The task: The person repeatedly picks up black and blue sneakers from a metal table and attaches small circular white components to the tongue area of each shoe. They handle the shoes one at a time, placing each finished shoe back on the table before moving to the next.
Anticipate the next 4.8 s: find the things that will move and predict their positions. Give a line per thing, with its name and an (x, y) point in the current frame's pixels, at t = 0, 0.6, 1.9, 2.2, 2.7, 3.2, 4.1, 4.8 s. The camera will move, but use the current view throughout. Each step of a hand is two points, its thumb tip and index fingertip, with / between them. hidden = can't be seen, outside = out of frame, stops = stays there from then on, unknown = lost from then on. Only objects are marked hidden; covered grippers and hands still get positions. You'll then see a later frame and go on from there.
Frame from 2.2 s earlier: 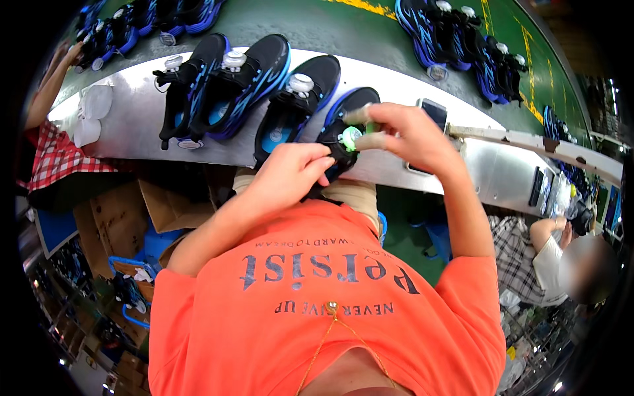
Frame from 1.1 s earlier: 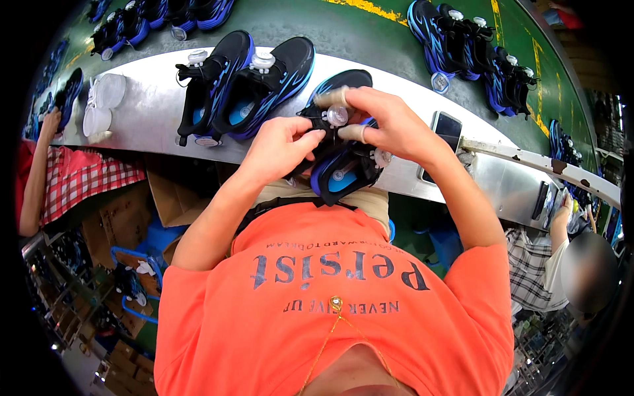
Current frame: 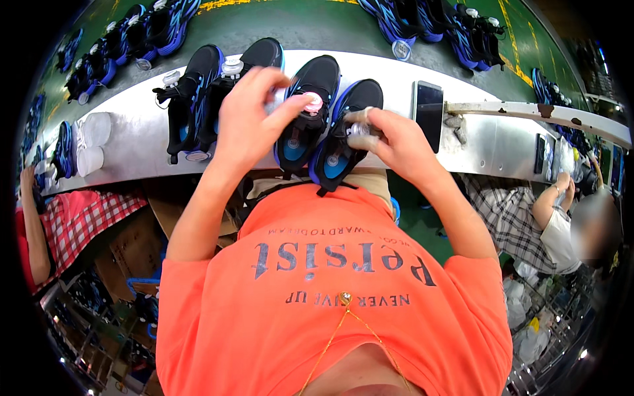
black and blue sneaker with dial: (347, 134) (342, 121) (348, 110) (347, 111) (348, 109) (349, 111) (352, 124) (352, 124)
black and blue sneaker with dial: (307, 111) (301, 108) (300, 107) (300, 107) (300, 107) (300, 107) (296, 121) (290, 115)
left hand: (305, 101)/(292, 93) (308, 122)/(317, 101) (340, 141)/(351, 148) (341, 143)/(351, 147) (344, 141)/(353, 147) (348, 140)/(358, 146) (307, 125)/(305, 91) (304, 144)/(308, 138)
right hand: (357, 142)/(351, 117) (350, 133)/(339, 104) (355, 130)/(346, 104) (354, 129)/(350, 110) (360, 134)/(341, 108) (361, 128)/(346, 109) (275, 77)/(272, 55) (265, 77)/(262, 41)

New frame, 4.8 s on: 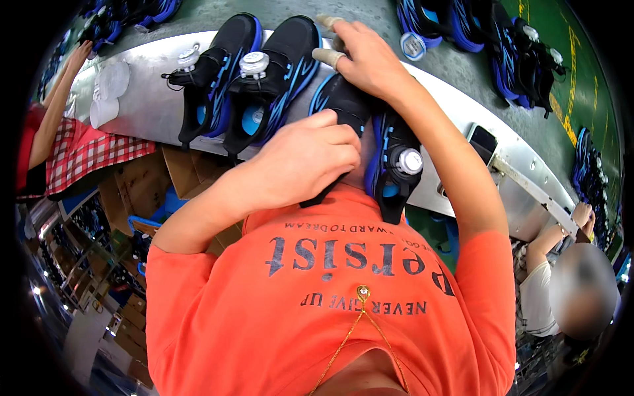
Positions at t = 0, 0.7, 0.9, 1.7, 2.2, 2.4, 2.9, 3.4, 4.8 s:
black and blue sneaker with dial: (396, 158) (396, 158) (396, 158) (396, 158) (396, 158) (396, 158) (396, 158) (396, 158) (409, 138)
black and blue sneaker with dial: (335, 124) (327, 130) (317, 127) (314, 112) (310, 116) (309, 116) (309, 115) (305, 116) (323, 124)
left hand: (341, 168)/(348, 164) (327, 151)/(344, 119) (319, 153)/(340, 130) (308, 151)/(317, 159) (307, 152)/(322, 157) (305, 153)/(321, 158) (306, 150)/(321, 155) (306, 149)/(319, 156) (396, 174)/(405, 180)
right hand: (316, 62)/(325, 16) (311, 58)/(309, 41) (294, 55)/(290, 39) (329, 138)/(299, 108) (321, 140)/(299, 111) (314, 140)/(302, 112) (311, 143)/(300, 119) (318, 146)/(289, 107) (415, 170)/(410, 140)

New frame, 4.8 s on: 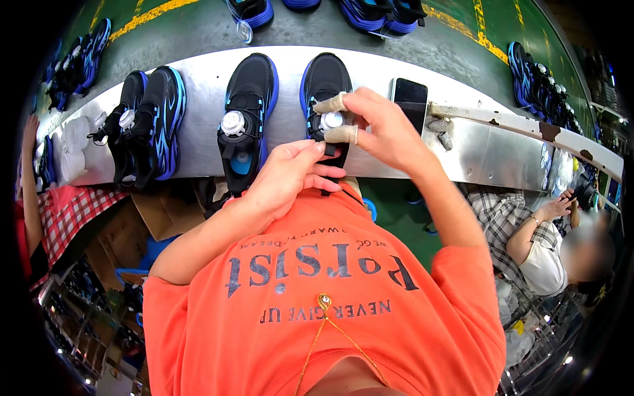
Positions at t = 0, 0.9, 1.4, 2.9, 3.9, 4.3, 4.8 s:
black and blue sneaker with dial: (327, 111) (293, 105) (268, 35) (218, 1) stops
black and blue sneaker with dial: (246, 119) (230, 116) (194, 52) (166, 11) stops
black and blue sneaker with dial: (300, 4) (300, 4) outside (318, 107) (314, 108) (303, 144) (303, 144)
black and blue sneaker with dial: (250, 12) (250, 12) outside (253, 63) (253, 63) (253, 58) (263, 98)
left hand: (321, 142)/(336, 148) (304, 178)/(324, 148) (270, 69)/(270, 55) (279, 94)/(275, 92) (309, 131)/(313, 141) (218, 77)/(220, 69) (235, 86)/(234, 90)
right hand: (335, 133)/(321, 109) (256, 16)/outside outside (335, 121)/(305, 98) (320, 124)/(324, 102) (302, 61)/(281, 25) (280, 97)/(257, 79)

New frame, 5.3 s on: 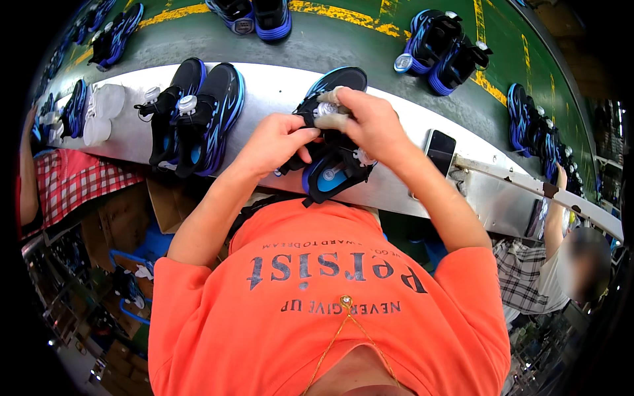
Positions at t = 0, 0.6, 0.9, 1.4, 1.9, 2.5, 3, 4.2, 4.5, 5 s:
black and blue sneaker with dial: (271, 18) (271, 18) (271, 18) (364, 158) (374, 154) (375, 155) (376, 152) (369, 167) stops
black and blue sneaker with dial: (339, 171) (339, 171) (339, 171) (366, 162) (376, 157) (377, 156) (376, 152) (369, 167) stops
black and blue sneaker with dial: (322, 114) (327, 115) (331, 115) (327, 134) (327, 132) (327, 132) (327, 132) (322, 145) (320, 146) (324, 138)
left hand: (314, 133)/(316, 141) (319, 135)/(323, 141) (323, 140)/(315, 145) (331, 130)/(330, 115) (366, 189)/(368, 191) (369, 183)/(373, 186) (371, 182)/(377, 186) (334, 155)/(340, 126) (324, 158)/(333, 135) (299, 149)/(309, 168)
right hand: (327, 126)/(324, 101) (329, 124)/(326, 100) (326, 123)/(333, 101) (376, 175)/(375, 150) (380, 178)/(381, 154) (383, 181)/(386, 162) (376, 173)/(383, 152) (304, 94)/(301, 79) (312, 94)/(308, 75) (340, 149)/(318, 120)

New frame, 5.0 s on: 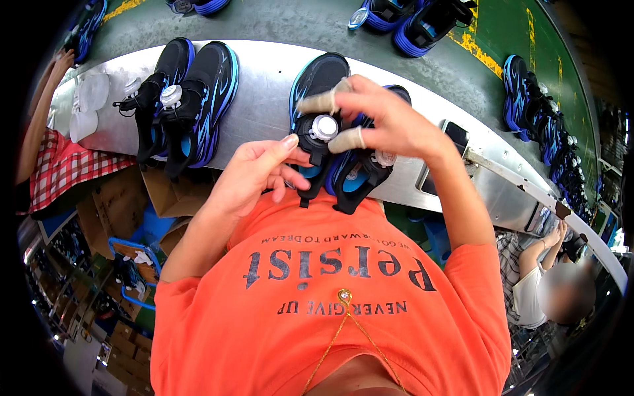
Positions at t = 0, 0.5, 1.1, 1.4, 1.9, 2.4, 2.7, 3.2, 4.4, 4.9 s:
black and blue sneaker with dial: (367, 158) (367, 158) (367, 158) (367, 158) (367, 158) outside outside outside stops
black and blue sneaker with dial: (367, 158) (367, 158) (367, 158) (367, 158) (367, 158) outside outside outside stops
black and blue sneaker with dial: (317, 124) (318, 118) (317, 118) (319, 120) (320, 117) outside outside outside outside outside
black and blue sneaker with dial: (431, 26) (431, 26) (431, 26) (431, 26) (431, 26) (431, 26) (431, 26) (419, 4) (409, 160) (400, 154)
black and blue sneaker with dial: (383, 15) (383, 15) (383, 15) (383, 15) (383, 15) (383, 15) (383, 15) outside (357, 99) (357, 99)
left hand: (289, 137)/(301, 155) (302, 135)/(315, 148) (304, 140)/(319, 144) (307, 138)/(320, 145) (327, 177)/(334, 167) outside outside outside (354, 154)/(361, 133) (378, 127)/(371, 120)
right hand: (334, 137)/(310, 104) (325, 141)/(311, 117) (325, 146)/(318, 111) (323, 142)/(318, 112) (328, 128)/(324, 106) (387, 21)/(397, 1) (372, 18)/outside (376, 19)/outside (438, 182)/(436, 149) (399, 168)/(400, 148)

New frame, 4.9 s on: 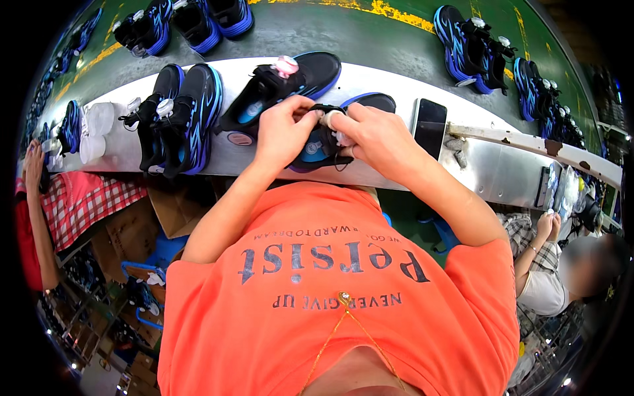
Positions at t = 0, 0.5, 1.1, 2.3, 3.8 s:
black and blue sneaker with dial: (339, 132) (343, 124) (345, 125) (334, 151) (367, 152)
black and blue sneaker with dial: (280, 91) (280, 91) (280, 91) (290, 101) (322, 135)
left hand: (316, 114)/(310, 110) (331, 149)/(333, 155) (339, 147)/(342, 154) (280, 112)/(276, 120) (313, 137)/(306, 121)
right hand: (345, 146)/(335, 124) (349, 138)/(341, 111) (346, 140)/(345, 113) (293, 119)/(279, 88) (385, 161)/(375, 132)

